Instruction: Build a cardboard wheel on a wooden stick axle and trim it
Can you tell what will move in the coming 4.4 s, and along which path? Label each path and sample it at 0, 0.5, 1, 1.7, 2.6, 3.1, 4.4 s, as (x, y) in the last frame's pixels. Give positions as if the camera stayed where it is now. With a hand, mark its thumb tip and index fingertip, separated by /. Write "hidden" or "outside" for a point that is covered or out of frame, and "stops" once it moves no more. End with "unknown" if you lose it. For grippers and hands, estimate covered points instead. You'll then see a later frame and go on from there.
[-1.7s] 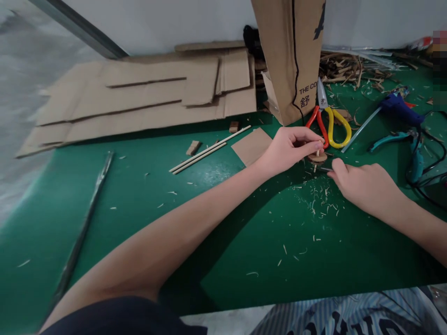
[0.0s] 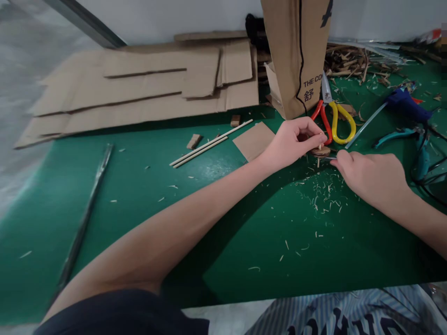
slim dark craft knife: (332, 159) (329, 162) (333, 164) (329, 164) (328, 169) (329, 163) (330, 169)
right hand: (335, 165)/(350, 170) (334, 166)/(347, 171) (335, 167)/(349, 173) (332, 166)/(347, 171) (332, 173)/(345, 177) (332, 167)/(346, 172) (333, 171)/(347, 177)

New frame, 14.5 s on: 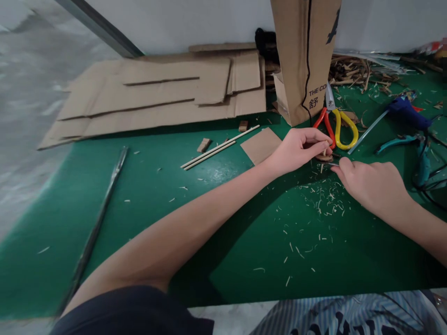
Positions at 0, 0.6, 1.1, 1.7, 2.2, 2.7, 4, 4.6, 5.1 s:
slim dark craft knife: (334, 165) (333, 176) (331, 174) (332, 174) (334, 170) (332, 172) (332, 168) (335, 176) (332, 173)
right hand: (338, 171)/(350, 175) (338, 178)/(352, 184) (335, 175)/(347, 179) (336, 175)/(347, 178) (338, 174)/(354, 178) (335, 177)/(349, 180) (334, 171)/(350, 176) (338, 178)/(354, 183) (336, 176)/(349, 179)

